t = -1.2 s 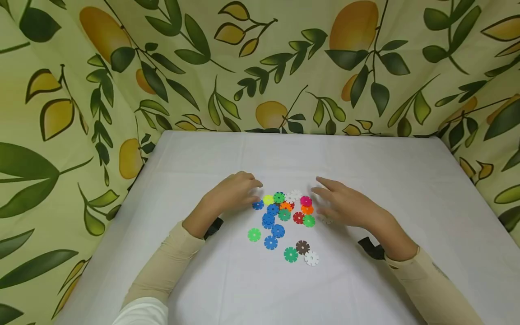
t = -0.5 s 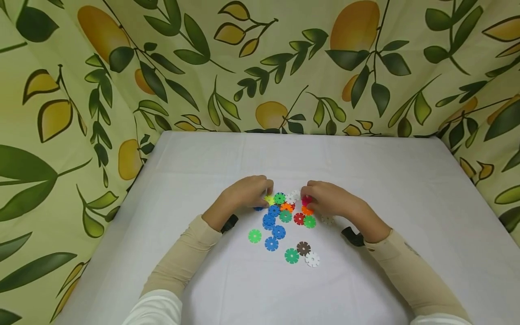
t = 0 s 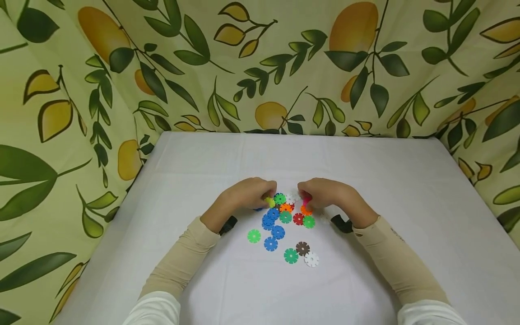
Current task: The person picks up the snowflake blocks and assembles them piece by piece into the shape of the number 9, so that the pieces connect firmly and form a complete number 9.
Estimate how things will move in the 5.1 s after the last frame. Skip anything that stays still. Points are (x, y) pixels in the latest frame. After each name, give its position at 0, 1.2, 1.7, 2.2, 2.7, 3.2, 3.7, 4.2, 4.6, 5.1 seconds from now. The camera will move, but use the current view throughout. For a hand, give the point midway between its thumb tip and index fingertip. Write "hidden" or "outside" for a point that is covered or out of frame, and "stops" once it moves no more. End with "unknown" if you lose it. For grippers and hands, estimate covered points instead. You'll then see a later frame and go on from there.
yellow snowflake block: (270, 201) (279, 185) (278, 184) (278, 187) (280, 190) (283, 191) (280, 185) (280, 184) (274, 192) (266, 202)
pink snowflake block: (306, 197) (295, 180) (295, 184) (294, 187) (292, 187) (293, 186) (289, 181) (288, 181) (281, 188) (273, 190)
left hand: (273, 204) (280, 190) (280, 191) (281, 192) (280, 195) (282, 198) (280, 193) (279, 191) (281, 194) (272, 196)
right hand: (308, 207) (307, 188) (308, 192) (308, 194) (304, 193) (301, 191) (297, 186) (296, 186) (289, 193) (292, 218)

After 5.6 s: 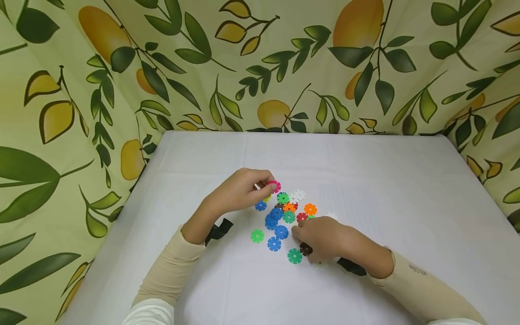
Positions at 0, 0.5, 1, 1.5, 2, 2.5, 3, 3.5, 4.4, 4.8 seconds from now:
yellow snowflake block: (267, 198) (270, 194) (275, 203) (276, 206) (270, 205) (269, 197) (272, 191) (276, 195) (272, 201) (271, 207)
pink snowflake block: (275, 187) (278, 185) (280, 193) (282, 197) (279, 193) (275, 186) (274, 179) (275, 183) (268, 186) (272, 191)
brown snowflake block: (306, 248) (301, 223) (296, 191) (293, 191) (289, 189) (283, 182) (282, 171) (284, 174) (279, 178) (283, 186)
brown snowflake block: hidden hidden hidden hidden hidden hidden (281, 205) (282, 205) (291, 184) (292, 183)
left hand: (277, 191) (278, 188) (280, 196) (282, 198) (278, 195) (274, 188) (274, 181) (282, 173) (286, 182) (287, 191)
right hand: (309, 255) (313, 257) (301, 200) (298, 200) (296, 192) (283, 185) (282, 212) (283, 214) (294, 194) (297, 189)

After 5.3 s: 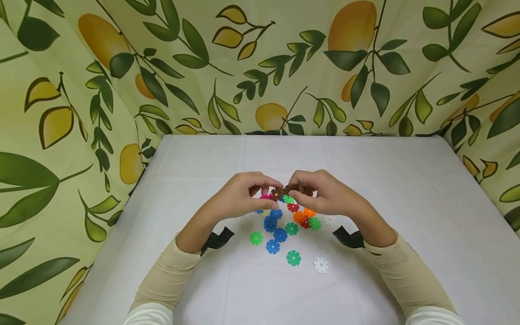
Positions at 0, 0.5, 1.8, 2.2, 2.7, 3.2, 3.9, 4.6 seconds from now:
yellow snowflake block: (266, 211) hidden hidden (272, 202) (271, 205) (266, 205) (275, 207) (278, 192)
pink snowflake block: (267, 197) (266, 199) (262, 190) (269, 194) (268, 196) (265, 196) (268, 197) (266, 181)
brown snowflake block: (278, 193) (277, 196) (275, 187) (264, 182) (266, 183) (266, 183) (271, 186) (262, 173)
brown snowflake block: (290, 189) (289, 191) (285, 181) (268, 171) (272, 172) (271, 173) (274, 175) (259, 163)
dark blue snowflake block: (283, 196) (283, 196) (283, 196) (283, 196) (283, 196) (283, 197) (283, 218) (282, 207)
green snowflake block: (289, 199) (289, 199) (289, 199) (289, 199) (293, 196) (299, 181) stops
left hand: (283, 200) (283, 204) (281, 194) (275, 183) (277, 183) (278, 181) (277, 185) (273, 176)
right hand: (294, 197) (293, 200) (288, 190) (291, 196) (293, 206) (288, 203) (287, 223) (286, 211)

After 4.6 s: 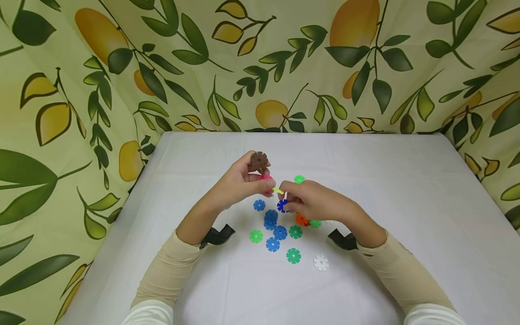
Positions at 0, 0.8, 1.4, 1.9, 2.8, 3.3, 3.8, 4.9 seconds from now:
dark blue snowflake block: (283, 206) (295, 183) (295, 184) (291, 183) (282, 186) (284, 189) stops
orange snowflake block: (310, 209) (310, 209) (310, 209) (310, 209) (310, 209) (305, 206) (299, 203) (291, 198)
right hand: (286, 209) (297, 191) (297, 193) (293, 193) (307, 214) (304, 219) (296, 214) (290, 208)

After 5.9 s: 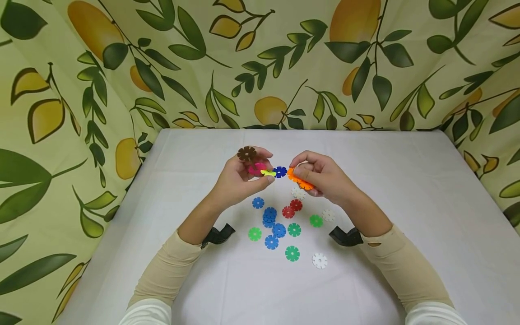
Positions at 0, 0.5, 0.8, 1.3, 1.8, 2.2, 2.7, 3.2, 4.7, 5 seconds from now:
yellow snowflake block: (268, 172) (269, 169) (271, 165) (272, 167) (274, 168) (268, 169) (263, 164) (260, 163) hidden (261, 167)
pink snowflake block: (257, 169) (259, 168) (259, 164) (259, 167) (262, 169) (259, 166) (253, 158) (250, 156) hidden (253, 157)
brown snowflake block: (249, 164) (250, 164) (251, 161) (251, 164) (253, 168) (251, 159) (250, 146) (247, 144) hidden (254, 144)
brown snowflake block: (247, 154) (243, 155) (241, 157) (240, 162) (243, 168) (246, 149) (248, 134) (246, 134) hidden (255, 133)
orange snowflake block: (295, 175) (295, 174) (294, 174) (294, 176) (294, 175) (289, 179) (286, 177) (282, 175) (304, 160) (285, 175)
orange snowflake block: (306, 184) (305, 182) (305, 184) (303, 185) (301, 183) (298, 186) (294, 183) (289, 180) (317, 164) hidden
left hand: (274, 168) (273, 166) (272, 166) (275, 168) (279, 170) (277, 164) (272, 161) (266, 155) unknown
right hand: (296, 169) (296, 168) (297, 168) (296, 172) (296, 169) (290, 171) (289, 172) (283, 178) (303, 166) (291, 180)

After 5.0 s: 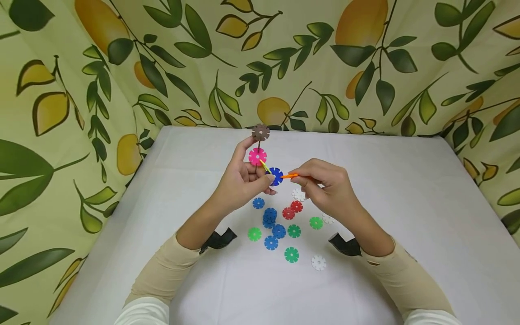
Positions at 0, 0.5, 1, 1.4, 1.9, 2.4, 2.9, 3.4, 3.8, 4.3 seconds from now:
orange snowflake block: hidden hidden hidden (303, 171) (303, 171) (303, 169) (303, 169) (299, 175) (297, 178) (292, 180)
right hand: (295, 181) (294, 184) (290, 190) (300, 173) (304, 173) (306, 173) (306, 173) (302, 179) (300, 181) (292, 181)

